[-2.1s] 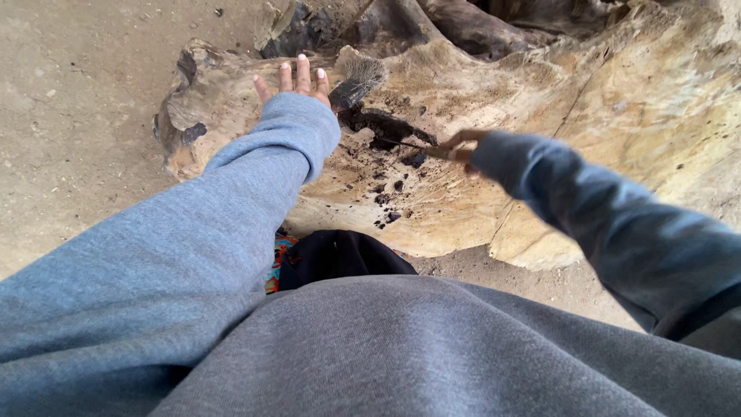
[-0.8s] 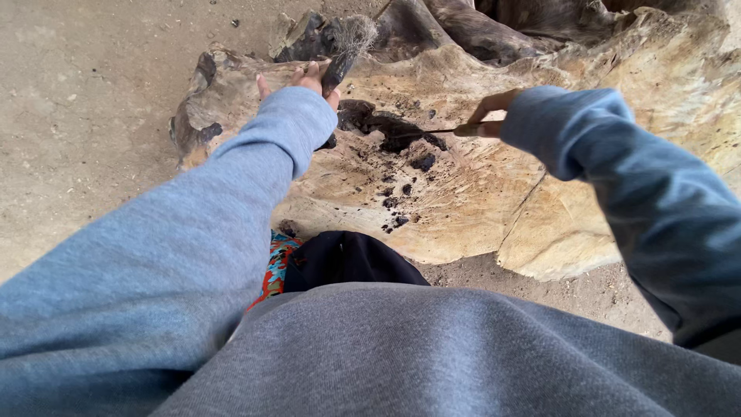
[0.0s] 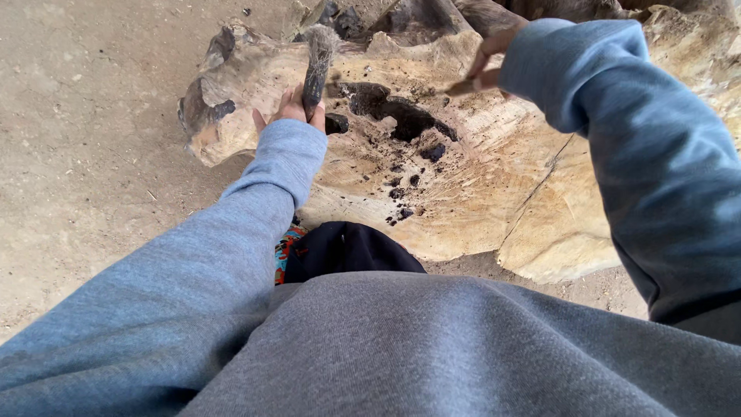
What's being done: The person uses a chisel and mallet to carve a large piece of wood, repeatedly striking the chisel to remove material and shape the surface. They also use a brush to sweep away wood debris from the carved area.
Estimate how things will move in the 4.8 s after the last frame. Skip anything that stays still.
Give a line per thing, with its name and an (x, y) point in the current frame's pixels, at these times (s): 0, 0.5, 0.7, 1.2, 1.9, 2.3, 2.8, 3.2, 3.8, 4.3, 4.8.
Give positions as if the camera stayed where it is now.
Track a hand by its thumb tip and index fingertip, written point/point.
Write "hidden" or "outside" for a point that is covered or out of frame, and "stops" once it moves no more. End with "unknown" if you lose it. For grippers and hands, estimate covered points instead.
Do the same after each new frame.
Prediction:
long thin chisel with wooden handle: (454, 89) (462, 116) (439, 86) (464, 111) (368, 157) (358, 138) (289, 122) (303, 148) (292, 138) (307, 118) (299, 95)
worn brush with red-tipped handle: (314, 87) (290, 99) (308, 104) (351, 95) (329, 89) (462, 127) (418, 154) (397, 169) (442, 115) (421, 99) (350, 109)
left hand: (319, 108)/(304, 89) (300, 115)/(291, 116) (315, 120)/(306, 113) (355, 112)/(350, 120) (366, 78)/(369, 90) (399, 138)/(368, 132) (325, 140)/(312, 107) (314, 178)/(306, 123) (304, 148)/(290, 117) (319, 129)/(315, 114) (314, 99)/(312, 90)
right hand: (462, 100)/(467, 85) (478, 109)/(472, 105) (464, 90)/(460, 90) (481, 100)/(476, 99) (395, 146)/(389, 133) (450, 177)/(439, 170) (408, 243)/(399, 223) (390, 208)/(395, 201) (455, 117)/(457, 117) (469, 94)/(461, 92) (382, 105)/(387, 109)

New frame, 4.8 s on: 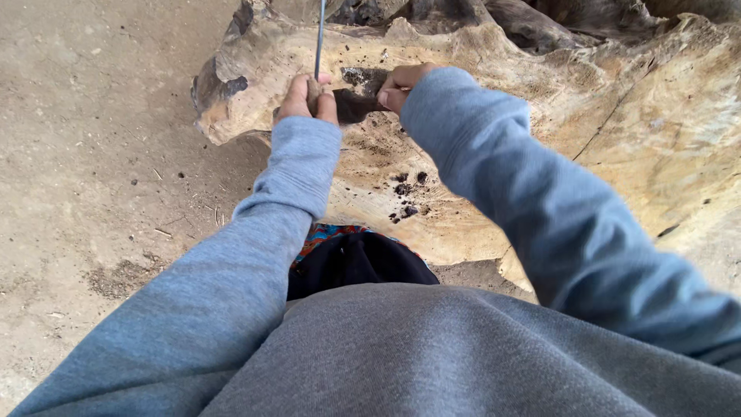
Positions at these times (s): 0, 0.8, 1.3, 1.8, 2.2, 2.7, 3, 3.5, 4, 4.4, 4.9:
long thin chisel with wooden handle: (314, 86) (304, 86) (309, 92) (322, 87) (317, 88) (316, 108) (354, 127) (455, 133) (469, 98) (475, 83) (467, 89)
worn brush with red-tipped handle: (364, 104) (352, 168) (425, 105) (396, 103) (361, 140) (373, 121) (347, 133) (353, 134) (329, 125) (316, 123) (319, 122)
left hand: (328, 91)/(327, 81) (316, 94)/(315, 81) (322, 101)/(321, 90) (334, 96)/(332, 82) (329, 97)/(327, 84) (317, 107)/(335, 124) (361, 117)/(369, 132) (383, 118)/(380, 145) (348, 135)/(360, 128) (339, 139)/(352, 131) (343, 135)/(355, 125)
right hand: (396, 102)/(400, 108) (385, 161)/(383, 156) (443, 120)/(442, 122) (427, 114)/(428, 115) (398, 133)/(397, 129) (388, 157)/(393, 151) (369, 169)/(370, 148) (476, 170)/(466, 147) (493, 92)/(480, 95) (504, 56)/(492, 60) (507, 51)/(503, 45)

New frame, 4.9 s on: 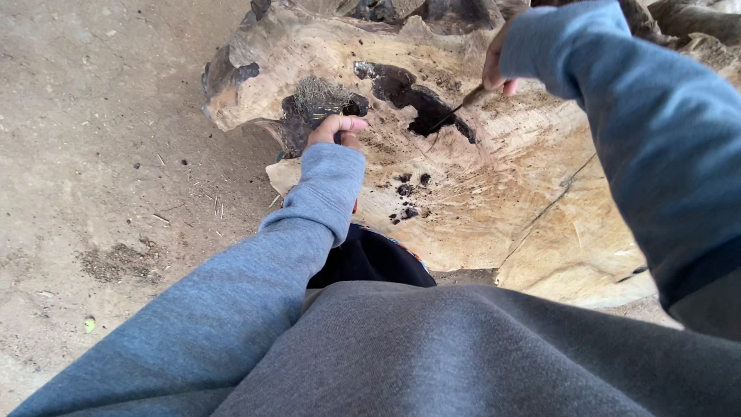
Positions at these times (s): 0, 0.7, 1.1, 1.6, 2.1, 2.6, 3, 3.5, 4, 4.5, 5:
long thin chisel with wooden handle: (471, 98) (473, 107) (474, 111) (454, 80) (466, 70) (463, 107) (454, 87) (472, 77) (477, 105) (474, 118) (467, 105)
worn brush with red-tipped handle: (325, 119) (328, 113) (328, 109) (335, 107) (335, 107) (336, 111) (339, 109) (331, 112) (326, 114) (341, 106) (339, 110)
left hand: (348, 135)/(361, 125) (353, 131)/(364, 122) (352, 132)/(364, 122) (359, 129)/(369, 120) (359, 131)/(370, 120) (359, 130)/(370, 123) (362, 127)/(372, 119) (357, 132)/(367, 123) (353, 138)/(363, 125) (365, 131)/(374, 119) (363, 132)/(372, 122)
right hand: (511, 65)/(508, 59) (500, 91)/(492, 91) (502, 98)/(498, 100) (508, 77)/(506, 71) (469, 51)/(467, 48) (492, 63)/(488, 66) (496, 78)/(512, 68) (501, 69)/(494, 70) (510, 103)/(501, 103) (487, 114)/(499, 115) (478, 110)/(497, 94)

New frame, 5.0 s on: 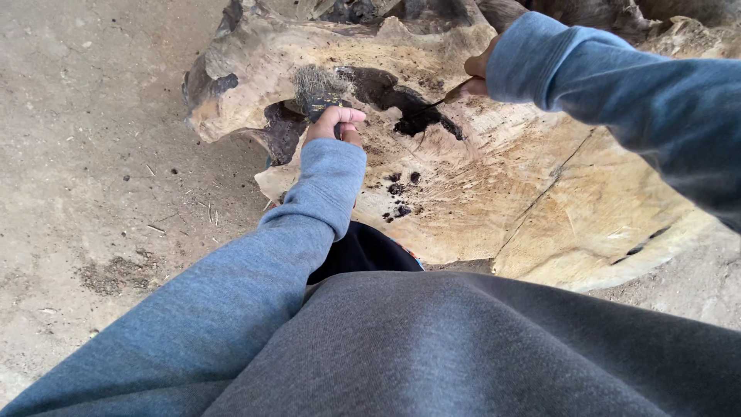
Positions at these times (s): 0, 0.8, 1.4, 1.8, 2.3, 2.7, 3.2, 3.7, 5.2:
long thin chisel with wooden handle: (455, 95) (463, 116) (469, 133) (455, 153) (454, 72) (470, 10) (323, 115) (352, 102) (251, 124)
worn brush with red-tipped handle: (324, 109) (319, 103) (323, 112) (324, 106) (324, 113) (305, 113) (333, 116) (390, 135) (433, 164)
left hand: (351, 130)/(359, 119) (346, 122)/(356, 113) (347, 136)/(356, 125) (346, 125)/(356, 118) (349, 134)/(358, 124) (327, 122)/(341, 110) (357, 98)/(374, 105) (377, 99)/(409, 101) (279, 122)/(299, 122)
right hand: (467, 99)/(486, 81) (485, 121)/(501, 113) (489, 151)/(467, 145) (466, 148)/(476, 161) (466, 78)/(494, 68) (470, 56)/(491, 60) (386, 155)/(377, 148) (409, 160)/(406, 129) (451, 188)/(436, 182)

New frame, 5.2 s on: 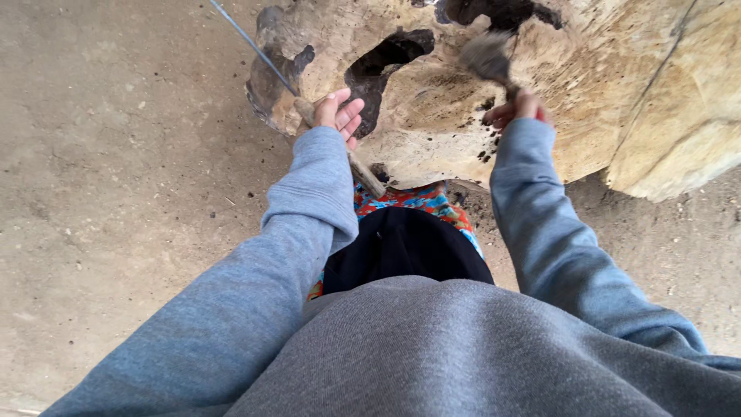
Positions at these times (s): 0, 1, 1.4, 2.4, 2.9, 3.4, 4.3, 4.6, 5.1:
long thin chisel with wooden handle: (303, 107) (317, 112) (314, 100) (305, 92) (282, 95) (274, 109) (288, 155) (296, 147) (300, 149)
worn brush with red-tipped handle: (502, 78) (559, 127) (480, 84) (401, 29) (344, 99) (389, 134) (401, 61) (389, 144) (406, 133)
left hand: (331, 92)/(347, 90) (347, 107)/(359, 107) (343, 96)/(357, 96) (336, 81)/(347, 87) (304, 68)/(314, 76) (299, 81)/(306, 88) (311, 140)/(318, 144) (319, 135)/(326, 137) (321, 133)/(328, 136)
right hand: (532, 95)/(510, 97) (547, 140)/(539, 153) (493, 113)/(495, 115) (443, 61)/(440, 62) (375, 118)/(389, 111) (416, 149)/(420, 137) (397, 116)/(408, 105) (404, 161)/(411, 158) (385, 213)/(390, 205)

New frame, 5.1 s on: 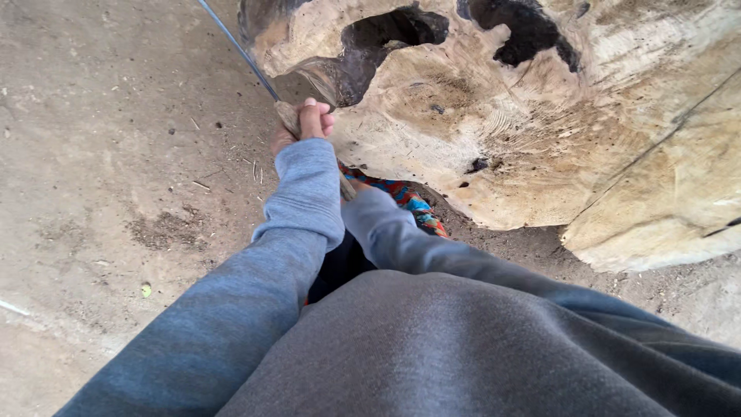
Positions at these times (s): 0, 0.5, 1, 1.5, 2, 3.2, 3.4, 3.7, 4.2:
long thin chisel with wooden handle: (285, 110) (304, 92) (329, 67) (256, 49) (98, 3) outside outside outside outside
worn brush with red-tipped handle: (400, 133) (421, 129) (444, 124) (299, 52) outside outside outside outside outside
left hand: (312, 101)/(318, 107) (334, 87)/(338, 90) (361, 70)/(364, 75) (288, 75)/(291, 80) (139, 32)/(141, 29) outside outside outside outside
right hand: (351, 205)/(360, 198) (486, 178)/(485, 185) (455, 140)/(441, 157) (349, 79)/(365, 71) outside outside outside outside outside

